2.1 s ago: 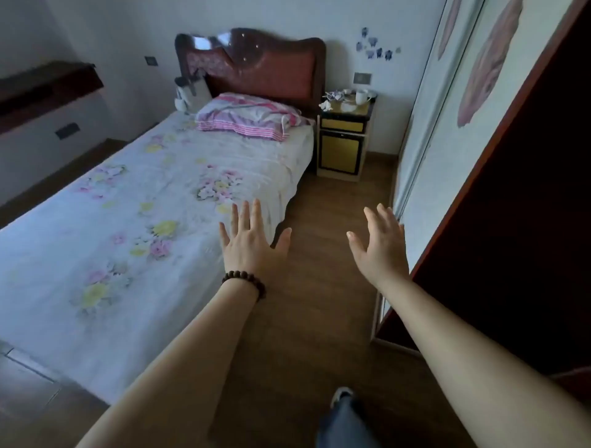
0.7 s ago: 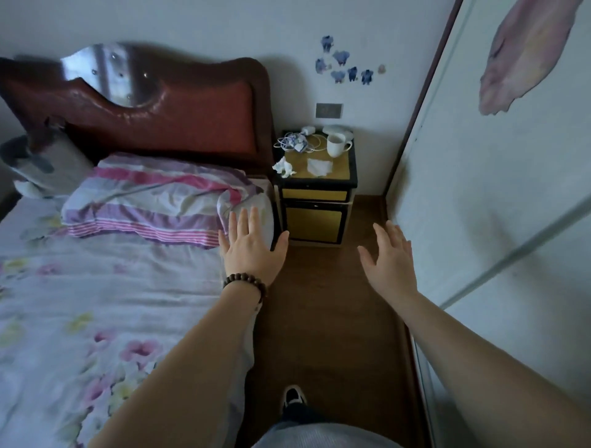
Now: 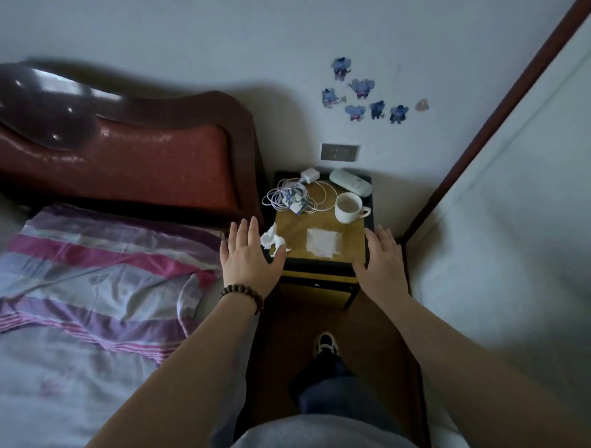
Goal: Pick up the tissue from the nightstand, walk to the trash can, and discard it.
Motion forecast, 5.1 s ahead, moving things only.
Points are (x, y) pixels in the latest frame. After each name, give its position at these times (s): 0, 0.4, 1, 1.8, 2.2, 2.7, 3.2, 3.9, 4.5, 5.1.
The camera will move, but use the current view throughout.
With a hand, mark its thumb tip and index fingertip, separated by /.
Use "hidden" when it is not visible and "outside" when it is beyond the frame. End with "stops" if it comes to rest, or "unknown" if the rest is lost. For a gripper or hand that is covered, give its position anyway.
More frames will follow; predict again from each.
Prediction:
crumpled white tissue: (272, 240) (272, 240) (272, 240) (265, 226) (215, 185) (144, 244) outside hidden hidden hidden
flat folded white tissue: (323, 243) (323, 243) (323, 243) (308, 222) (268, 170) (196, 194) outside hidden hidden hidden
left hand: (282, 243)/(250, 217) (282, 215)/(256, 198) (285, 245)/(272, 220) (269, 227)/(262, 217) (222, 186)/(208, 175) (151, 244)/(123, 239) outside unknown
right hand: (354, 251)/(368, 229) (338, 215)/(350, 199) (309, 239)/(324, 220) (310, 225)/(311, 219) (272, 178)/(268, 164) (202, 202)/(191, 187) outside unknown

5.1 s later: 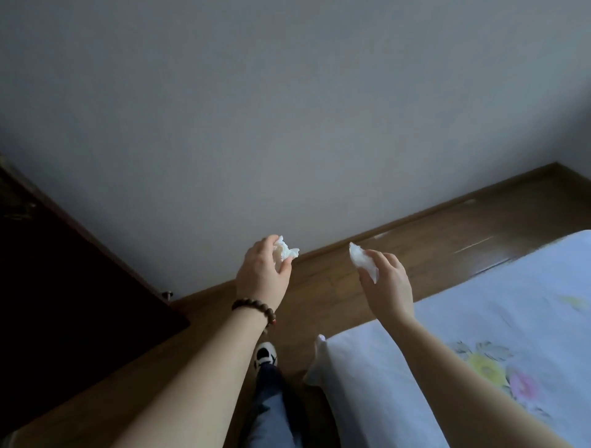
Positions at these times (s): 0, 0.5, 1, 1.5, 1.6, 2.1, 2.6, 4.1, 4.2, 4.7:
crumpled white tissue: (285, 250) (330, 142) (429, 131) (556, 104) (577, 103) outside outside hidden hidden hidden
flat folded white tissue: (363, 260) (385, 182) (471, 181) outside outside outside outside hidden hidden hidden
left hand: (289, 256)/(279, 238) (332, 144)/(329, 133) (430, 133)/(433, 124) (560, 105)/(562, 97) (579, 103)/(582, 95) outside outside unknown
right hand: (362, 270)/(364, 250) (377, 178)/(387, 168) (466, 172)/(475, 170) outside outside outside outside unknown

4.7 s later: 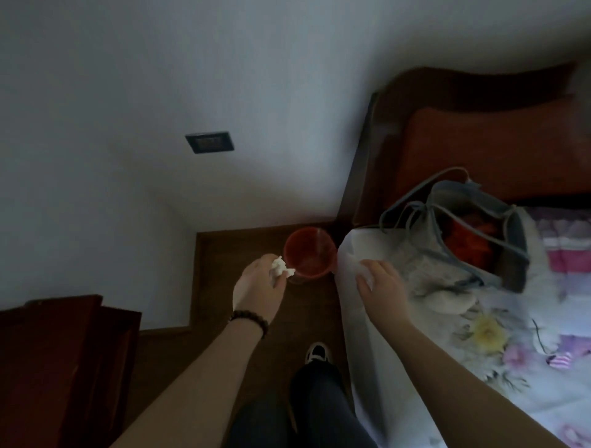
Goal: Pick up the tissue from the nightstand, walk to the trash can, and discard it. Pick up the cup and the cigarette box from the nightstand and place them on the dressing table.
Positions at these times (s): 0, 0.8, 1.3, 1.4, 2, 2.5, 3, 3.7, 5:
crumpled white tissue: (281, 268) (308, 235) hidden hidden hidden hidden hidden hidden hidden
flat folded white tissue: (364, 274) (333, 240) (311, 237) (308, 237) (315, 208) hidden hidden hidden hidden
left hand: (284, 270)/(279, 255) (303, 236)/(291, 224) (283, 234)/(271, 224) (283, 231)/(271, 221) (309, 183)/(293, 164) (409, 194)/(400, 165) (484, 324)/(503, 293) outside unknown
right hand: (361, 277)/(362, 263) (332, 246)/(334, 240) (306, 246)/(317, 230) (308, 243)/(320, 227) (352, 201)/(369, 180) (453, 238)/(484, 221) (504, 414)/(551, 438) outside unknown

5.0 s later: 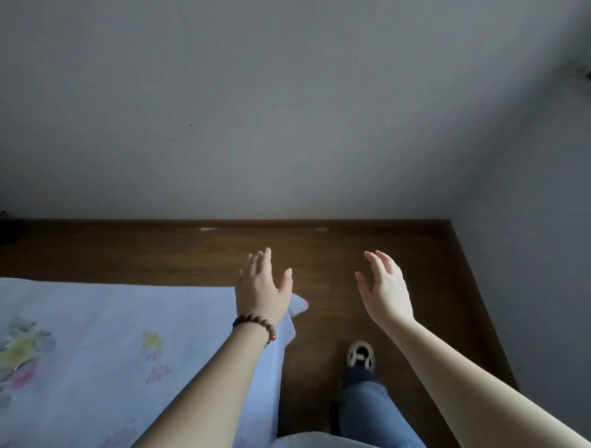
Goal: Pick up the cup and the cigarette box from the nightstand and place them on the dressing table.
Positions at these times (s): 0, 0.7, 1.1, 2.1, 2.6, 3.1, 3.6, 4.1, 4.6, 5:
left hand: (286, 269)/(267, 248) (238, 147)/(216, 146) (163, 151)/(140, 156) outside outside outside outside unknown
right hand: (359, 273)/(367, 253) (281, 135)/(278, 126) (200, 133)/(194, 126) outside outside outside outside unknown

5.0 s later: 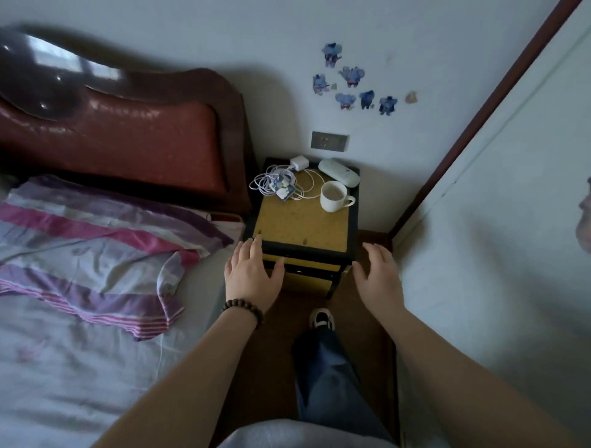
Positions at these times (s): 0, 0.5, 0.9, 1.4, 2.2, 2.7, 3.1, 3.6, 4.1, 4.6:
white mug: (333, 197) (333, 197) (332, 197) (333, 197) (246, 147) (141, 265) outside hidden hidden hidden
blue floral cigarette box: (283, 188) (283, 188) (283, 188) (287, 187) (199, 171) (123, 349) outside hidden hidden hidden
left hand: (279, 256)/(256, 233) (297, 188)/(277, 175) (293, 191)/(274, 179) (295, 191)/(275, 176) (216, 168)/(174, 160) (141, 322)/(81, 376) outside unknown
right hand: (356, 263)/(365, 244) (342, 195)/(356, 181) (322, 200)/(340, 177) (320, 198)/(338, 179) (235, 153)/(246, 121) (144, 290)/(114, 243) outside unknown

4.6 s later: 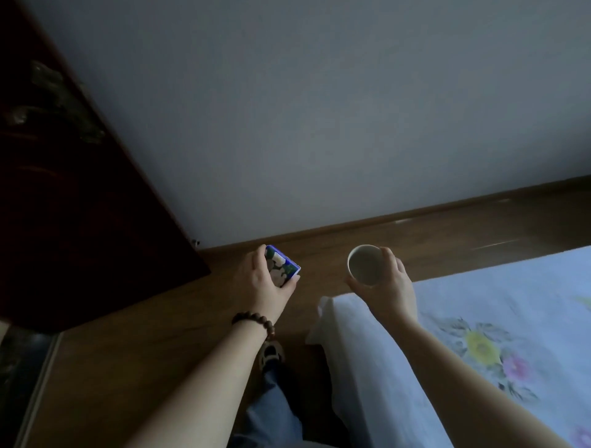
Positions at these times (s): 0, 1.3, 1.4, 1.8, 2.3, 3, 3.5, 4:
white mug: (368, 266) (577, 154) outside outside outside outside outside hidden
blue floral cigarette box: (281, 266) (530, 113) (560, 108) outside outside outside outside hidden
left hand: (297, 274)/(265, 245) (532, 124)/(531, 106) (561, 119)/(562, 101) outside outside outside outside unknown
right hand: (345, 280)/(375, 247) (558, 147)/outside (588, 143)/outside outside outside outside outside unknown

